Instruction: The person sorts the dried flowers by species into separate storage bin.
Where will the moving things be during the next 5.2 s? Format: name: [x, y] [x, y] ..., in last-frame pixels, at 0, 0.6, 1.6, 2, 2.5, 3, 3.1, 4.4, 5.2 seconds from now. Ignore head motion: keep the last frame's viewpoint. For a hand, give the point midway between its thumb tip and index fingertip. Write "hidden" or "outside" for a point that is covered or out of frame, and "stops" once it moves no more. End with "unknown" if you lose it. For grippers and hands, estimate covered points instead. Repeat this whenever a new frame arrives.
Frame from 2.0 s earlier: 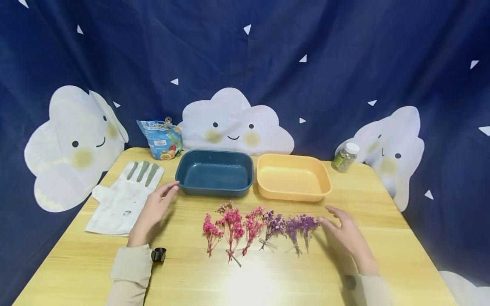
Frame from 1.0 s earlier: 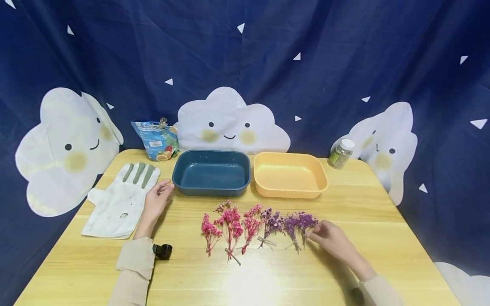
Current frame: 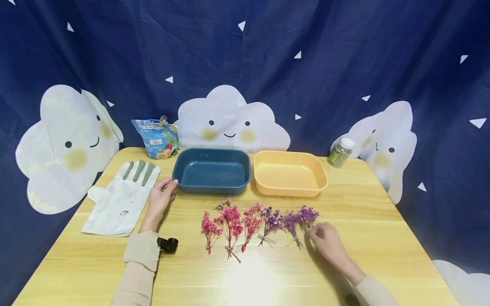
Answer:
deep purple dried flower sprig: [308, 217] [308, 202] [240, 172] [224, 164] [213, 178] stops
right hand: [310, 236] [306, 221] [242, 191] [227, 179] [221, 184] [225, 184] [227, 186] [296, 235] [301, 242]

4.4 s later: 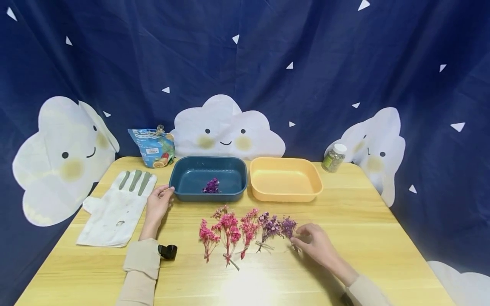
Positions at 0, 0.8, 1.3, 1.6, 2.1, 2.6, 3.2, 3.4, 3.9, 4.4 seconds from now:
purple dried flower sprig: [288, 228] [290, 227] [290, 215] [276, 200] [245, 180] [230, 168] [225, 180] stops
right hand: [293, 239] [298, 246] [296, 236] [281, 221] [251, 199] [234, 184] [233, 186] [236, 188] [250, 199] [263, 223]

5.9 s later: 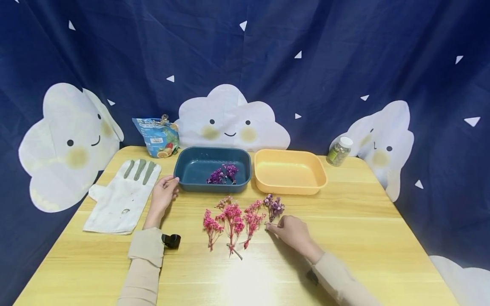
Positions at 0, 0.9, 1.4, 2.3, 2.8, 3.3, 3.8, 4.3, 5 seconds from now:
purple and white dried flower bunch tied with twine: [273, 207] [276, 206] [282, 191] [246, 161] [230, 152] [216, 165] stops
right hand: [273, 232] [281, 232] [285, 219] [249, 187] [232, 174] [222, 174] [233, 175] [272, 173] [312, 182]

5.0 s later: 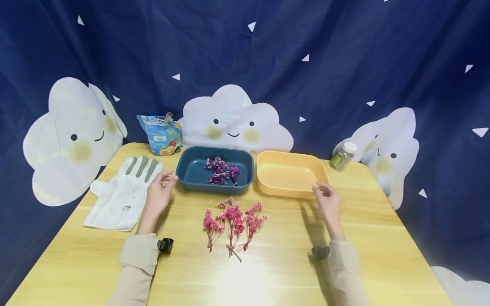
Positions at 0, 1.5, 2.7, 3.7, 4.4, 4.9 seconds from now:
small pink dried flower sprig: [212, 226] [213, 226] [213, 219] [238, 182] [266, 164] [269, 177]
left hand: [172, 174] [211, 240] [204, 235] [234, 198] [264, 177] [263, 176]
right hand: [315, 186] [327, 189] stops

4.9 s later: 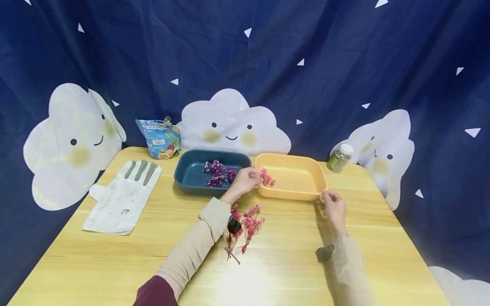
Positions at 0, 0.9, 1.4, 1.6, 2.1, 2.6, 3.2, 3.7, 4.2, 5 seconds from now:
large pink dried flower bunch tied with twine: [234, 223] [234, 223] [234, 223] [234, 223] [233, 219] [237, 212] [240, 210] [247, 199] [268, 181] [281, 173]
left hand: [261, 178] [246, 200] [237, 232] [234, 245] [230, 250] [227, 241] [223, 232] [229, 225] [256, 202] [273, 181]

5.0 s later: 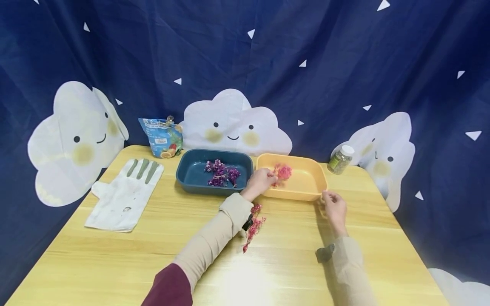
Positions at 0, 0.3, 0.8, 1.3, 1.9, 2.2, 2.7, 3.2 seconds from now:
large pink dried flower bunch tied with twine: [282, 173] [290, 180] stops
slender pink dried flower sprig: [253, 224] [253, 224] [253, 224] [253, 224] [253, 223] [253, 221] [261, 219] [268, 187]
left hand: [274, 181] [267, 180] [255, 189] [248, 217] [247, 242] [246, 245] [247, 240] [257, 206]

